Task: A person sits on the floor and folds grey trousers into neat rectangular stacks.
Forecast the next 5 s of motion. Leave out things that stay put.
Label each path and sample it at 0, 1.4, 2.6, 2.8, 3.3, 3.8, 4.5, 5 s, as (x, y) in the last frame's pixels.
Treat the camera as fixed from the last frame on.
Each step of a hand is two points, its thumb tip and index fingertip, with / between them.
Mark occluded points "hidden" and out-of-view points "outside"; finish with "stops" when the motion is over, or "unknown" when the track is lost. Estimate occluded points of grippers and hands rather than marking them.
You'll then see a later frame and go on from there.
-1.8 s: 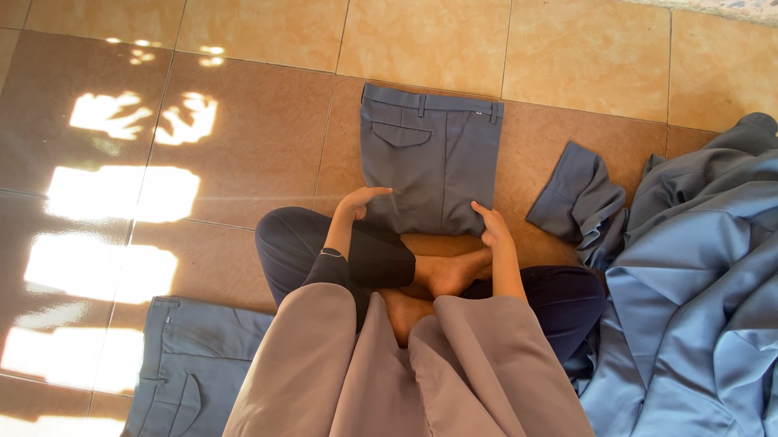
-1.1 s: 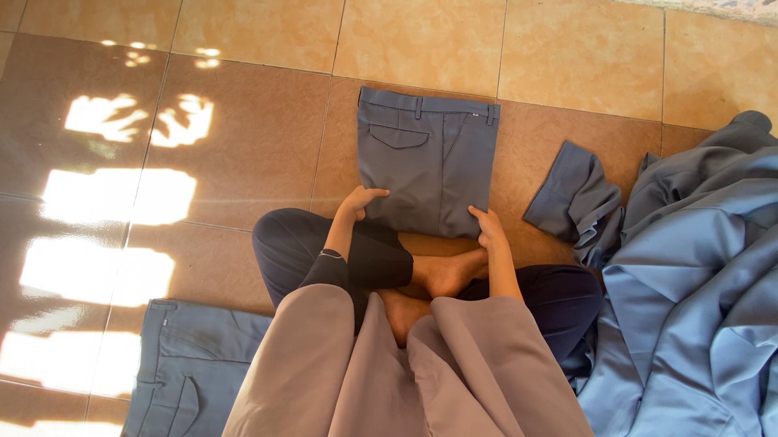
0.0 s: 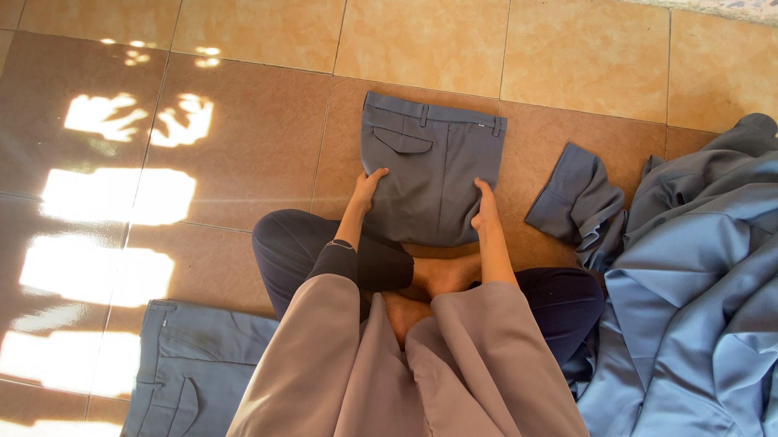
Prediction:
folded grey trousers: (432, 168) (256, 235) (211, 376) (212, 383) (223, 370) (205, 384) stops
left hand: (391, 168)/(378, 167) (161, 340)/(160, 318) outside outside outside (217, 436)/outside (221, 427)/outside (197, 382)/(153, 399)
right hand: (471, 170)/(483, 181) (298, 221)/(283, 210) (250, 355)/(248, 327) (261, 348)/(260, 331) (261, 335)/(259, 327) (219, 409)/(197, 387) (226, 394)/(200, 381) (189, 385)/(157, 366)

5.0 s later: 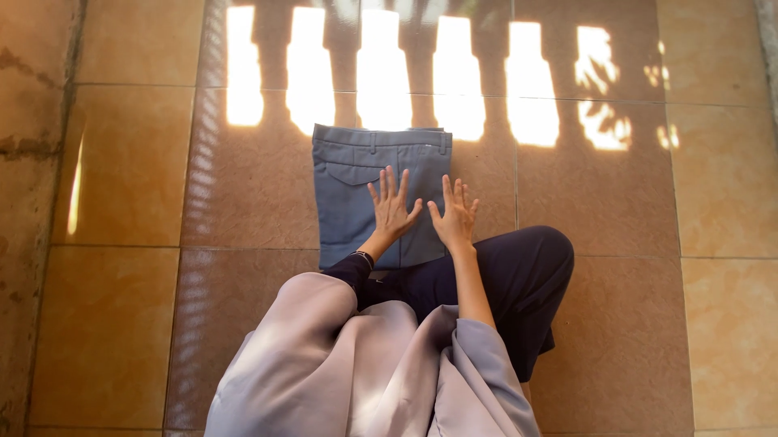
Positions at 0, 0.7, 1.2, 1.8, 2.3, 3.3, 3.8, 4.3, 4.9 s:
left hand: (421, 202)/(406, 170) (619, 291)/(639, 254) outside/(713, 424) outside outside outside outside outside outside
right hand: (429, 203)/(445, 175) (628, 306)/(674, 305) outside outside outside outside outside outside outside

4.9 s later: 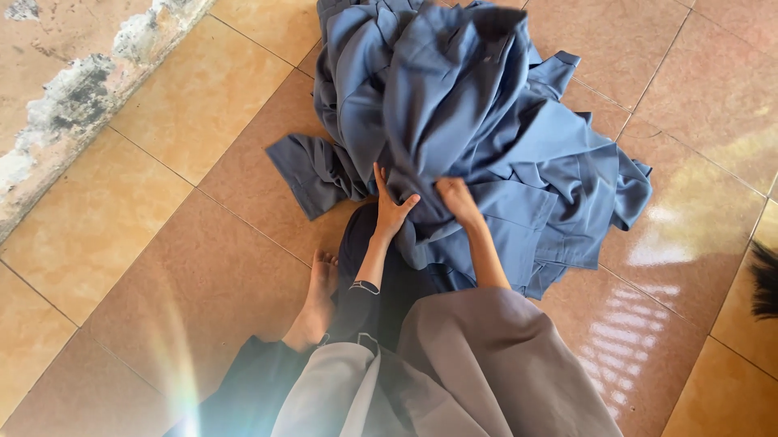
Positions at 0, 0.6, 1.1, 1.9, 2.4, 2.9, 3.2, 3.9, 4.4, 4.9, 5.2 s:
grey trousers with red label: (444, 121) (439, 148) (417, 162) (112, 333) (215, 322) (212, 325) (214, 326) (186, 350) (228, 326) (201, 353) (179, 370)
left hand: (422, 194)/(373, 162) (399, 192)/(382, 189) (393, 176)/(376, 163) (130, 345)/(102, 343) (217, 333)/(167, 345) (236, 321)/(215, 326) (207, 317)/(200, 319) (170, 353)/(193, 348) (159, 385)/(189, 373) (101, 436)/(125, 397) outside/(111, 403)
right hand: (439, 185)/(436, 195) (460, 171)/(519, 145) (453, 182)/(452, 171) (207, 274)/(196, 267) (253, 307)/(244, 300) (259, 302)/(252, 299) (265, 305)/(262, 308) (244, 334)/(213, 328) (272, 256)/(272, 261) (247, 244)/(237, 248) (225, 255)/(218, 257)

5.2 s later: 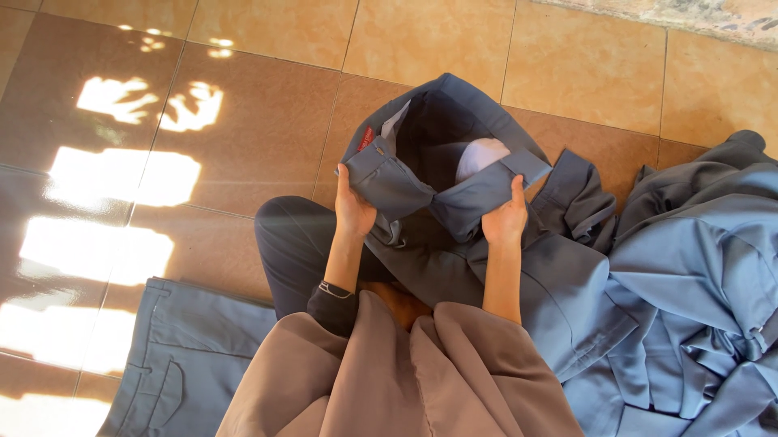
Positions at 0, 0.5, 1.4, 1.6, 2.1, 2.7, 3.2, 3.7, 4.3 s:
grey trousers with red label: (468, 221) (467, 218) (458, 195) (454, 196) (448, 202) (447, 199) (509, 102) (470, 160) (472, 167)
left hand: (340, 159)/(365, 155) (404, 162)/(412, 163) (378, 132)/(375, 112) (369, 124)/(365, 100) (350, 126)/(349, 100) (324, 118)/(324, 97) (284, 125)/(274, 132) (346, 166)/(340, 161) (414, 206)/(415, 197)
right hand: (520, 185)/(504, 174) (411, 192)/(410, 177) (448, 208)/(436, 202) (430, 219)/(426, 214) (413, 230)/(419, 226) (458, 223)/(457, 224) (691, 146)/(720, 134) (482, 220)/(480, 216) (471, 216)/(472, 213)

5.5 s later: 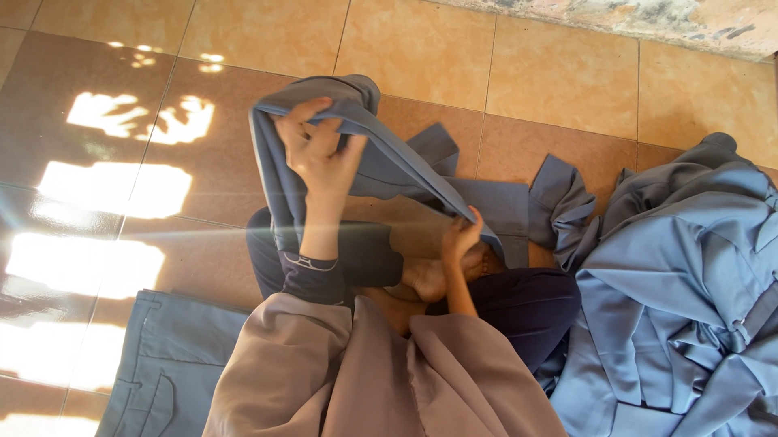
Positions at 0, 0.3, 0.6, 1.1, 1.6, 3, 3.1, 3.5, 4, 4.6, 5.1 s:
grey trousers with red label: (359, 134) (356, 145) (356, 147) (337, 146) (343, 146) (377, 145) (377, 145) (356, 137) (353, 143) (374, 142) (360, 139)
left hand: (359, 108)/(349, 123) (314, 95)/(308, 109) (317, 95)/(311, 109) (274, 93)/(247, 107) (240, 100)/(230, 101) (381, 216)/(374, 169) (381, 204)/(374, 167) (334, 179)/(328, 155) (351, 194)/(334, 159) (378, 205)/(362, 169) (378, 199)/(362, 168)
right hand: (462, 216)/(470, 208) (539, 195)/(537, 188) (478, 228)/(494, 214) (513, 221)/(520, 221) (547, 199)/(546, 191) (499, 221)/(509, 205) (500, 220)/(508, 204) (501, 211)/(509, 203) (515, 207)/(518, 203) (560, 193)/(584, 181) (441, 215)/(459, 196)

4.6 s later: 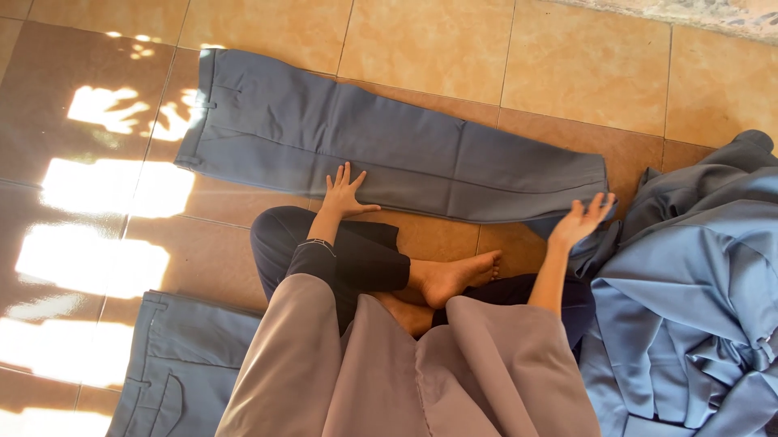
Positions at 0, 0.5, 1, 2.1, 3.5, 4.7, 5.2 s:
grey trousers with red label: (377, 146) (363, 142) (357, 142) (330, 137) (385, 151) (430, 164) (417, 164)
left hand: (381, 212)/(365, 173) (381, 205)/(365, 172) (383, 197)/(369, 177) (352, 164)/(361, 160) (375, 185)/(359, 161) (395, 187)/(393, 175) (428, 186)/(431, 180)
right hand: (574, 201)/(601, 190) (447, 221)/(466, 201) (435, 219)/(454, 195) (414, 206)/(420, 186) (526, 198)/(527, 190) (456, 205)/(466, 194) (428, 213)/(429, 192)

